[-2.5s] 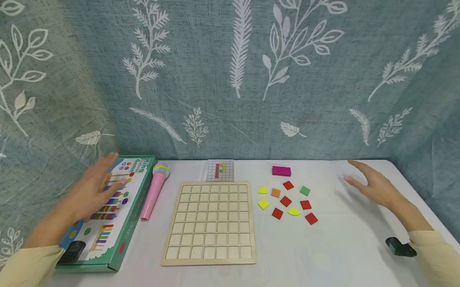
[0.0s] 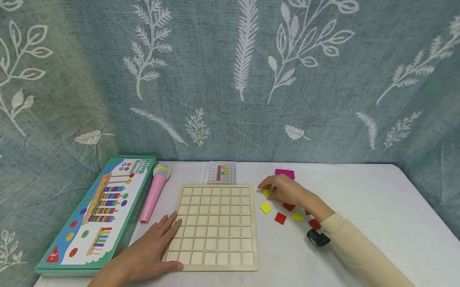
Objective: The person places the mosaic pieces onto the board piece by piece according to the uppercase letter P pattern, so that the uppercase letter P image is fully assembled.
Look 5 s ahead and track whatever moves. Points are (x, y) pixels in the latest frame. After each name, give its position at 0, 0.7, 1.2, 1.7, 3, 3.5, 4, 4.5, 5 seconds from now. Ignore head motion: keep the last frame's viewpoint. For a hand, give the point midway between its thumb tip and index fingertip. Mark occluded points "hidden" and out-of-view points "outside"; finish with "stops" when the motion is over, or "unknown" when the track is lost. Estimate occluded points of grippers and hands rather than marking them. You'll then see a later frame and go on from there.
yellow quarter-circle tile: (267, 193) (258, 194) (240, 200) (229, 200) (223, 202) stops
orange square tile: (279, 197) (279, 197) (279, 197) (279, 197) (279, 197) (279, 197) (277, 199) (276, 199) (266, 198)
right hand: (253, 192) (244, 187) (226, 192) (216, 190) (219, 191) (256, 190) (264, 197) (262, 196) (250, 194)

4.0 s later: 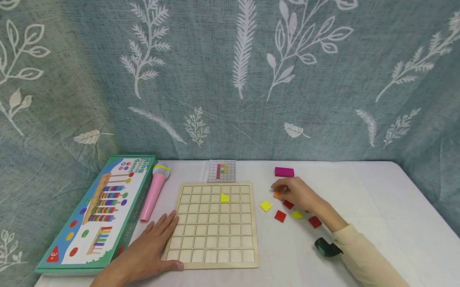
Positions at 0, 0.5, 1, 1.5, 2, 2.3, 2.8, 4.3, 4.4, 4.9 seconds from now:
orange square tile: (277, 195) (277, 194) (266, 194) (239, 194) (217, 199) stops
right hand: (264, 192) (262, 192) (251, 190) (224, 190) (204, 192) (200, 193) (201, 193) (269, 183) (274, 183) (276, 186)

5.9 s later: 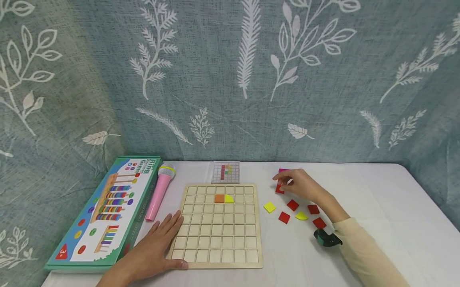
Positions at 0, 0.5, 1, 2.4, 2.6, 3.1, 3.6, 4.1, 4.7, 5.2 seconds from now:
red square tile: (280, 189) (261, 189) (240, 189) (210, 199) stops
right hand: (267, 183) (248, 185) (228, 183) (198, 193) (198, 193) (199, 193) (221, 188) (254, 191) (279, 201) (278, 203)

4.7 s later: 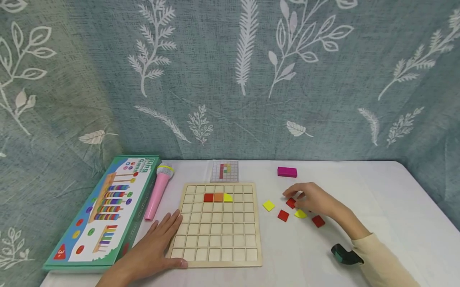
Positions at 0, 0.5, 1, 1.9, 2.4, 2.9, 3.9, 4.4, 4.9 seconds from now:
red square tile: (291, 203) (290, 202) (283, 201) (245, 200) (223, 202) (207, 206) stops
right hand: (278, 199) (277, 201) (270, 196) (234, 196) (212, 198) (196, 200) (197, 201) (204, 200) (245, 197)

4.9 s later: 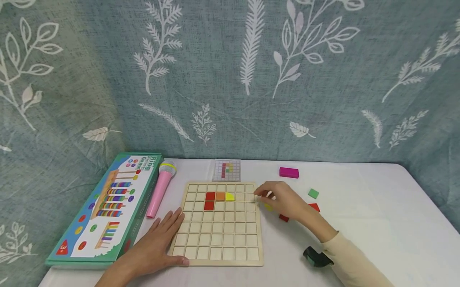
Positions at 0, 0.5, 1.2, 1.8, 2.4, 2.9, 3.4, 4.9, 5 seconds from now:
red square tile: (284, 218) (284, 218) (283, 216) (275, 214) (250, 211) (227, 211) (210, 214) stops
right hand: (247, 197) (267, 208) (269, 212) (260, 208) (236, 206) (214, 206) (198, 208) (212, 204) (218, 202)

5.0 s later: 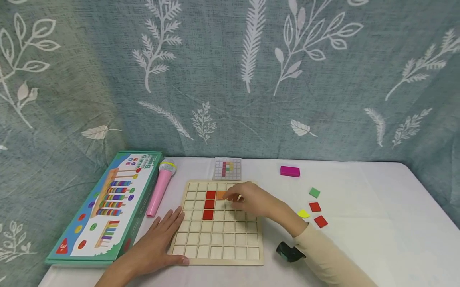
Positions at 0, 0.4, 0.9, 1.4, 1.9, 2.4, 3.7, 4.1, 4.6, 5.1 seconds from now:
red square tile: (315, 206) (315, 206) (315, 206) (315, 206) (317, 207) (307, 203) (245, 208) (227, 214) (210, 219) (209, 220)
right hand: (218, 201) (240, 196) (267, 193) (297, 199) (301, 202) (293, 197) (232, 203) (214, 210) (199, 215) (197, 214)

